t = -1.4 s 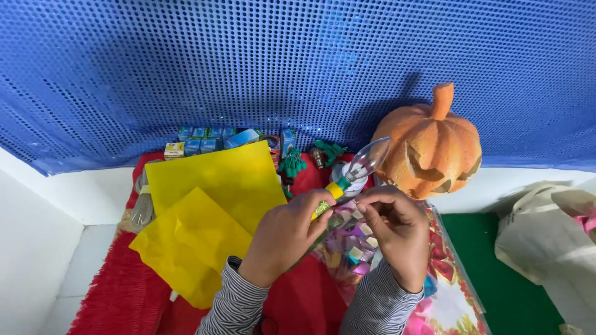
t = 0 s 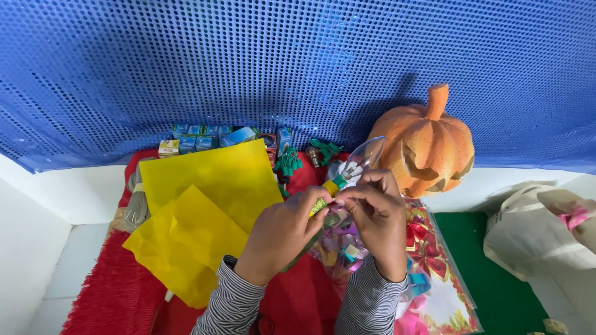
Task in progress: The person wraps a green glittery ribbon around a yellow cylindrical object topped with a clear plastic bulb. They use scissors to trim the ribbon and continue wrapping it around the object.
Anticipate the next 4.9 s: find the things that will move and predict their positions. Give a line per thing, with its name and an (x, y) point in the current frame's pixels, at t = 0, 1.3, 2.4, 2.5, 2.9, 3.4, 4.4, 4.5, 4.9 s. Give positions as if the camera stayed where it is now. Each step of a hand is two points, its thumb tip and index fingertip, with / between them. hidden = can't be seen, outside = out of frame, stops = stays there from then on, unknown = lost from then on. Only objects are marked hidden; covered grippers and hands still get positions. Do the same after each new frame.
green glitter ribbon: (318, 206) (319, 206) (328, 198) (328, 198) (329, 198) (322, 210) (322, 214) (321, 214) (319, 208)
left hand: (327, 213)/(325, 203) (325, 210)/(329, 196) (331, 212)/(333, 202) (329, 216)/(338, 201) (333, 216)/(336, 206) (332, 220)/(331, 207) (332, 225)/(327, 208) (329, 225)/(321, 206) (328, 220)/(317, 192)
right hand: (339, 196)/(337, 193) (337, 192)/(338, 179) (352, 187)/(380, 181) (349, 189)/(381, 182) (349, 187)/(386, 182) (346, 200)/(388, 184) (355, 202)/(372, 171) (345, 209)/(351, 194) (328, 220)/(327, 212)

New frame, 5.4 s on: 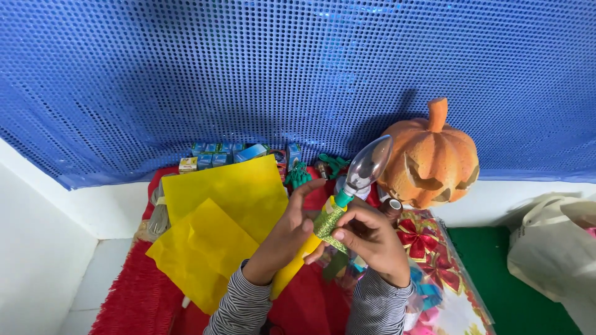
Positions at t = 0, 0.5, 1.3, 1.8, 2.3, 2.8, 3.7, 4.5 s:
yellow tube candle with clear bulb: (328, 215) (323, 213) (335, 208) (339, 199) (334, 202) (320, 204) (326, 198) (328, 200)
green glitter ribbon: (328, 226) (326, 219) (336, 216) (336, 211) (328, 222) (322, 221) (331, 212) (331, 212)
left hand: (310, 225)/(328, 185) (300, 214)/(326, 177) (327, 230)/(316, 173) (322, 207)/(334, 202) (324, 210)/(317, 243) (310, 198)/(315, 237) (313, 203)/(327, 209) (312, 204)/(330, 214)
right hand: (334, 230)/(334, 230) (328, 221)/(335, 222) (337, 216)/(339, 197) (336, 208)/(342, 204) (326, 221)/(335, 219) (320, 222)/(328, 213) (342, 212)/(344, 212) (342, 213)/(344, 214)

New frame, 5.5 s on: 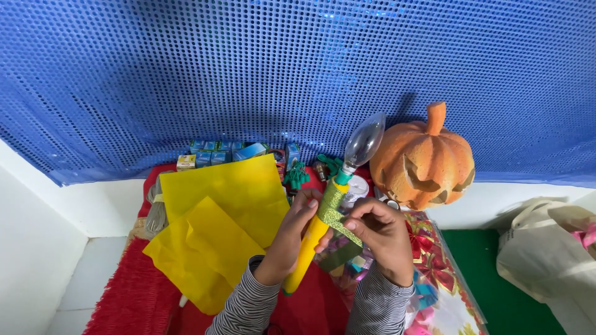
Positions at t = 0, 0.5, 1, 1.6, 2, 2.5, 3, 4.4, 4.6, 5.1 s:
yellow tube candle with clear bulb: (330, 204) (328, 203) (326, 203) (328, 206) (335, 211) (337, 213) (341, 206) (332, 193) (336, 193) (337, 195)
green glitter ribbon: (334, 217) (331, 216) (329, 215) (330, 215) (335, 216) (336, 221) (341, 213) (335, 202) stops
left hand: (315, 201)/(325, 208) (314, 198)/(324, 206) (313, 198)/(324, 204) (319, 202)/(335, 205) (326, 206)/(348, 191) (322, 207)/(328, 184) (322, 201)/(318, 180) (324, 203)/(333, 203) (316, 199)/(329, 198) (327, 205)/(333, 200)
right hand: (346, 221)/(348, 222) (342, 219)/(344, 218) (340, 218)/(342, 216) (337, 218)/(338, 215) (339, 219)/(339, 216) (339, 224)/(333, 216) (342, 214)/(345, 212) (336, 205)/(342, 202) (338, 205)/(343, 206) (338, 210)/(344, 207)

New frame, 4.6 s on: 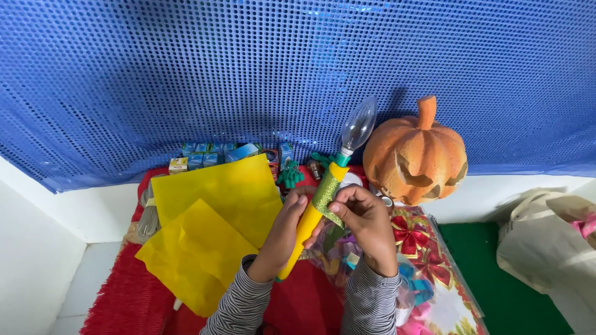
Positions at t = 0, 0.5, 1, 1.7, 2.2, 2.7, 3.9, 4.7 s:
yellow tube candle with clear bulb: (326, 191) (327, 193) (331, 196) (340, 192) (334, 188) (329, 185) (332, 192) (331, 198)
green glitter ribbon: (325, 200) (327, 203) (328, 205) (335, 202) (329, 199) (324, 198) (326, 213) (327, 212)
left hand: (305, 198)/(320, 196) (316, 204)/(323, 198) (313, 203)/(332, 210) (323, 211)/(324, 220) (322, 208)/(324, 227) (312, 203)/(318, 235) (312, 207)/(317, 250) (314, 207)/(313, 256)
right hand: (327, 203)/(333, 204) (328, 209)/(333, 204) (331, 212)/(328, 203) (336, 206)/(335, 206) (330, 203)/(337, 210) (332, 208)/(334, 189) (340, 223)/(343, 224) (334, 221)/(337, 219)

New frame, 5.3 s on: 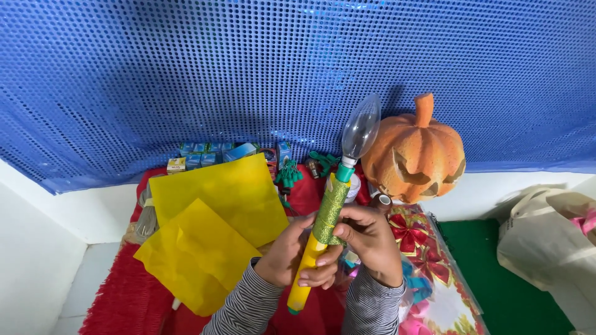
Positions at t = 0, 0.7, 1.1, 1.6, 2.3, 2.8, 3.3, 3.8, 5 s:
yellow tube candle with clear bulb: (332, 205) (343, 185) (332, 183) (326, 182) (328, 184) (327, 184) (331, 185) (336, 191) (360, 177)
green glitter ribbon: (329, 215) (338, 194) (329, 193) (322, 194) (324, 196) (323, 197) (326, 196) (332, 199) (353, 183)
left hand: (317, 212)/(316, 264) (326, 214)/(331, 224) (313, 203)/(330, 213) (308, 200)/(323, 227) (305, 203)/(331, 223) (307, 202)/(332, 220) (297, 199)/(335, 217) (299, 199)/(343, 214) (331, 219)/(318, 192)
right hand: (332, 226)/(322, 219) (340, 207)/(341, 195) (333, 207)/(334, 193) (329, 210)/(327, 198) (332, 210)/(331, 210) (336, 212)/(335, 211) (331, 213)/(330, 209) (334, 214)/(328, 205) (348, 196)/(344, 202)

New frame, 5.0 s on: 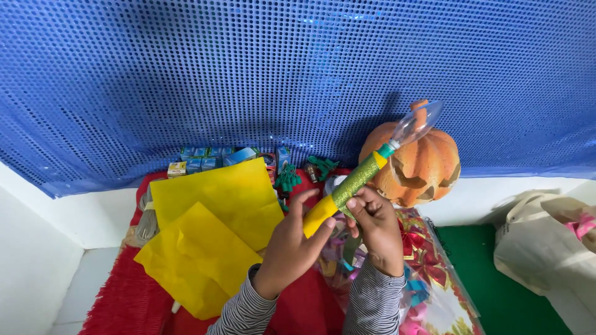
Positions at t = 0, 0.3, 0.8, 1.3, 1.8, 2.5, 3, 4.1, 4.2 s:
yellow tube candle with clear bulb: (359, 180) (351, 170) (345, 169) (344, 169) (341, 170) (339, 168) (340, 167) (322, 165) (322, 165)
green glitter ribbon: (352, 186) (343, 178) (339, 180) (338, 180) (334, 183) (331, 182) (333, 181) (317, 181) (317, 181)
left hand: (331, 221)/(318, 194) (320, 212)/(313, 201) (312, 209)/(318, 208) (311, 210)/(320, 213) (307, 207)/(318, 216) (317, 214)/(322, 214) (318, 213)/(324, 210) (299, 201)/(320, 202) (298, 202)/(320, 205)
right hand: (347, 199)/(343, 204) (341, 197)/(343, 188) (339, 197)/(339, 198) (340, 198)/(340, 201) (334, 201)/(333, 203) (334, 198)/(334, 203) (335, 199)/(335, 204) (328, 199)/(327, 201) (328, 198)/(326, 202)

